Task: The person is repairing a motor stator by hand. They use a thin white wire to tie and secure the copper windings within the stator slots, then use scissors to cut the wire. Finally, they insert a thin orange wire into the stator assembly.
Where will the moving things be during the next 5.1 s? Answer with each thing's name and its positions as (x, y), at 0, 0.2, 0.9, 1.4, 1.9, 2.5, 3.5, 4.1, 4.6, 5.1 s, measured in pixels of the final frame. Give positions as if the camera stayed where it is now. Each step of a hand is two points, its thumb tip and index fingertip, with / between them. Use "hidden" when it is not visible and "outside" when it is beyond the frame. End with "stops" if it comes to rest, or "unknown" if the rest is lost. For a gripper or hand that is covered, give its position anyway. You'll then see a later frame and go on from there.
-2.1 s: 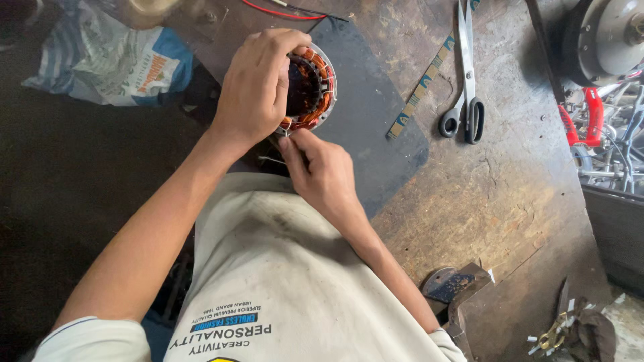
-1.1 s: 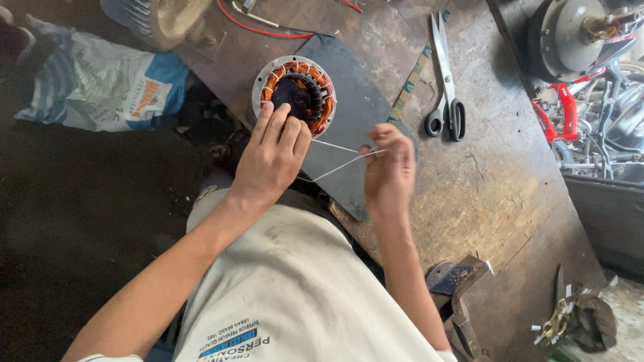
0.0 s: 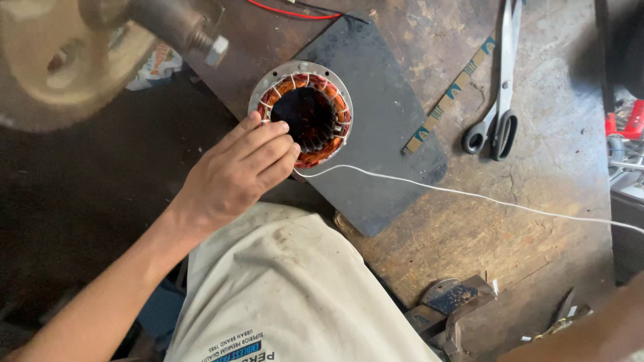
motor stator with copper windings: (301, 114) (309, 112) (310, 112) (311, 107) (305, 98) (306, 70) (295, 70) (295, 67) (295, 69) (294, 80)
thin white tying wire: (439, 168) (397, 131) (391, 87) (400, 108) (304, 184) (282, 127) (293, 127) (295, 144) (292, 129) (303, 136)
left hand: (276, 168)/(294, 149) (287, 166)/(300, 142) (288, 167)/(307, 149) (295, 162)/(300, 148) (279, 148)/(288, 130) (278, 120)/(282, 112) (274, 118)/(278, 108) (272, 120)/(276, 113) (267, 120)/(274, 110) (345, 71)/(376, 36)

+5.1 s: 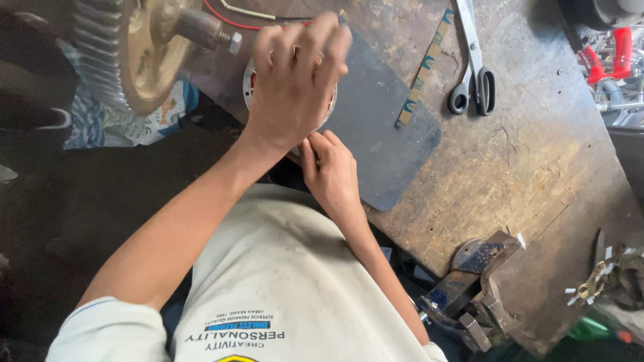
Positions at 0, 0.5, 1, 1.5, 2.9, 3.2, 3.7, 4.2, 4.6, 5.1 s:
motor stator with copper windings: (290, 93) (290, 86) (291, 96) (291, 90) (318, 141) (315, 138) (316, 129) (308, 122) (308, 114) (310, 108)
thin white tying wire: (307, 141) (311, 134) (326, 134) (393, 178) (364, 138) (341, 132) (329, 142) (366, 143) (349, 159) (367, 147)
left hand: (329, 74)/(347, 40) (318, 94)/(331, 72) (299, 148)/(303, 126) (286, 142)/(294, 124) (309, 161)/(320, 139) (311, 159)/(312, 147) (312, 154)/(308, 141) (307, 158)/(316, 138) (309, 153)/(312, 140) (308, 154)/(308, 141)
right hand: (304, 143)/(304, 141) (309, 143)/(317, 145) (318, 139)/(310, 120) (489, 224)/(486, 221) (345, 139)/(339, 121) (342, 135)/(335, 123) (338, 140)/(329, 130) (333, 169)/(340, 158) (332, 182)/(341, 165) (314, 174)/(328, 169)

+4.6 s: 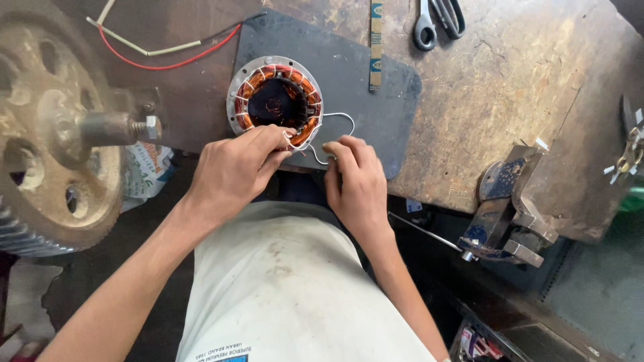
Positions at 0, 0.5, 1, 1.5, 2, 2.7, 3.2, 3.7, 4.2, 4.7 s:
motor stator with copper windings: (275, 104) (274, 97) (290, 94) (284, 95) (280, 83) (285, 92) (276, 90) (265, 107) (258, 89) (269, 83)
thin white tying wire: (332, 136) (343, 119) (352, 152) (324, 182) (311, 158) (325, 116) (309, 117) (318, 163) (331, 149) (307, 131)
left hand: (287, 152)/(284, 138) (286, 154)/(280, 142) (289, 155)/(282, 145) (288, 153)/(286, 145) (282, 144)/(291, 130) (295, 152)/(301, 134) (295, 154)/(296, 136) (370, 87)/(374, 35) (339, 89)/(339, 50) (280, 143)/(285, 125)
right hand: (325, 165)/(326, 147) (303, 168)/(313, 158) (365, 240)/(368, 239) (358, 250)/(365, 255) (323, 169)/(317, 195) (317, 139)/(309, 116) (310, 136)/(309, 123) (349, 93)/(329, 94) (341, 88)/(327, 100) (311, 138)/(331, 140)

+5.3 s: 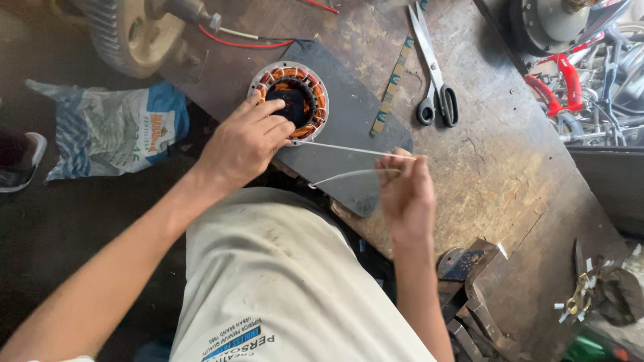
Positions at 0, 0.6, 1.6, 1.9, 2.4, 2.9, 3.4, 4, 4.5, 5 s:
motor stator with copper windings: (289, 103) (287, 110) (311, 147) (311, 148) (311, 151) (301, 138) (300, 124) (293, 119) stops
thin white tying wire: (357, 151) (405, 174) (338, 122) (334, 121) (330, 116) (327, 114) (315, 184) (312, 165) (316, 152) (294, 163)
left hand: (289, 139)/(288, 126) (288, 144)/(291, 127) (302, 169)/(308, 151) (305, 171)/(308, 159) (314, 176)/(313, 168) (297, 155)/(307, 141) (298, 154)/(305, 136) (292, 155)/(297, 139) (291, 155)/(295, 138) (284, 150)/(284, 134)
right hand: (409, 156)/(392, 174) (523, 196)/(529, 189) (341, 130)/(333, 119) (337, 132)/(328, 120) (334, 125)/(326, 116) (348, 128)/(336, 107) (324, 200)/(322, 188) (314, 181)/(319, 179) (304, 173)/(311, 186) (315, 259)/(319, 249)

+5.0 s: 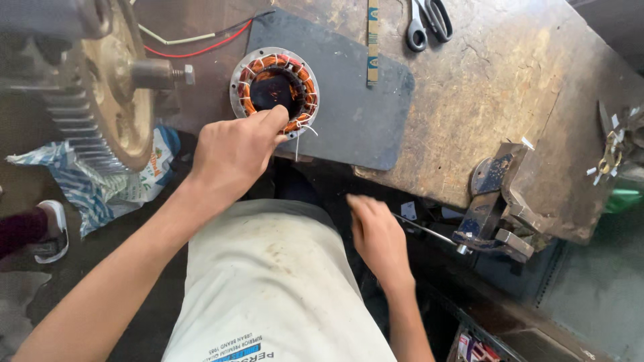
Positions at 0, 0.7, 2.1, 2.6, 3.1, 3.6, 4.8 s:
motor stator with copper windings: (275, 93) (273, 97) (266, 82) (266, 87) (265, 89) (271, 93) (271, 93)
thin white tying wire: (300, 139) (300, 139) (301, 104) (304, 123) (312, 111) (303, 134) (312, 136)
left hand: (284, 138)/(276, 122) (285, 141)/(301, 116) (288, 130)/(292, 112) (283, 130)/(286, 112) (303, 135)/(306, 113) (309, 174)/(302, 167) (302, 151)/(302, 140)
right hand: (354, 221)/(353, 210) (330, 150)/(336, 141) (300, 119)/(292, 104) (309, 127)/(309, 127) (314, 116)/(308, 117) (312, 108)/(307, 114) (306, 114)/(305, 119)

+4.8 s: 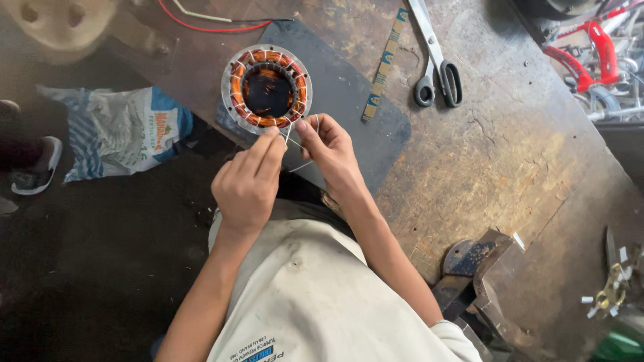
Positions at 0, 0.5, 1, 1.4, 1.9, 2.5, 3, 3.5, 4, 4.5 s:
motor stator with copper windings: (267, 89) (267, 89) (267, 89) (267, 89) (267, 89) (267, 89) (267, 89) (267, 89) (267, 89) (288, 113)
thin white tying wire: (295, 141) (313, 133) (310, 137) (296, 130) (310, 127) (316, 119) (311, 128) (305, 137) (314, 152) (339, 140)
left hand: (280, 150)/(281, 138) (289, 147)/(285, 140) (284, 146)/(279, 137) (287, 147)/(283, 139) (285, 133)/(289, 122) (265, 137)/(271, 121) (276, 149)/(286, 132) (272, 143)/(281, 126) (296, 155)/(313, 146) (329, 133)/(340, 125)
right hand: (299, 122)/(299, 129) (296, 131)/(307, 135) (299, 142)/(306, 136) (300, 140)/(298, 131) (297, 136)/(298, 128) (300, 126)/(305, 120) (297, 137)/(304, 128) (301, 148)/(295, 136) (306, 160)/(299, 144) (326, 143)/(324, 139)

